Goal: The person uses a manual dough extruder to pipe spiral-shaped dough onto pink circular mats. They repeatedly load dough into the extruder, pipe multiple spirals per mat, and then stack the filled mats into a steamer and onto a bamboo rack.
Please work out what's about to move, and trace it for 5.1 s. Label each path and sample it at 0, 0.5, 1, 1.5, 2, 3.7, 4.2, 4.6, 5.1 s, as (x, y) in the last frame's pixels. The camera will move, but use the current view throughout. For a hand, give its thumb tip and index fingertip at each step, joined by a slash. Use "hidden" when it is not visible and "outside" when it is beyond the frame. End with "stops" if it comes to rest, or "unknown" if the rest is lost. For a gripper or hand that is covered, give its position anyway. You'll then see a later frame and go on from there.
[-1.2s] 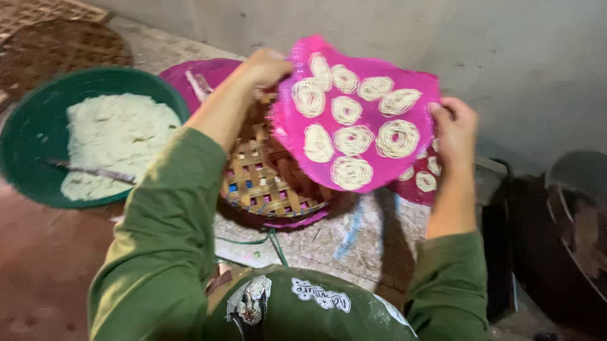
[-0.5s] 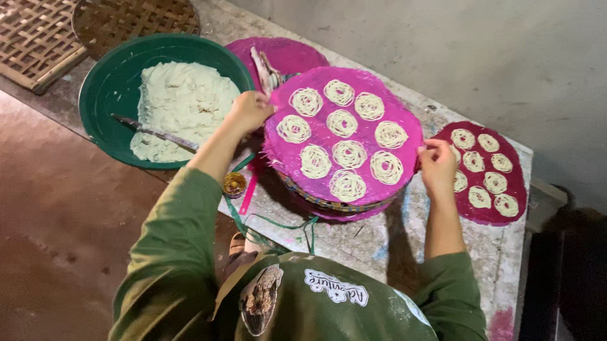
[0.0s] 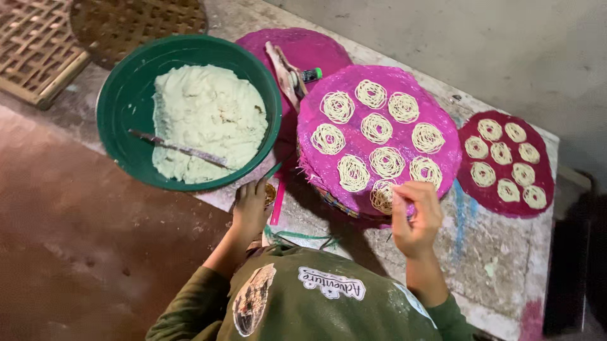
small yellow plastic cup: (268, 195) (314, 220) (388, 208) (398, 209) (445, 230) (468, 165) (468, 165) hidden hidden
small pink plastic cup: hidden hidden (311, 179) (322, 97) (343, 84) (355, 83) (355, 83) hidden hidden
round woven bamboo tray: (138, 24) (138, 24) (138, 24) (138, 24) (138, 24) (135, 14) outside (419, 90) (365, 127)
left hand: (273, 208)/(264, 177) (315, 245)/(311, 195) (323, 204)/(314, 157) (326, 116)/(321, 71) (345, 101)/(342, 58) (114, 47)/(118, 48) outside (287, 82)/(293, 47) (285, 125)/(278, 102)
right hand: (401, 193)/(401, 190) (362, 218)/(360, 202) (390, 202)/(388, 196) (404, 204)/(402, 193) (453, 230)/(454, 218) (485, 204)/(491, 201) (527, 227)/(534, 225) (563, 167)/(544, 130) (443, 163)/(453, 151)

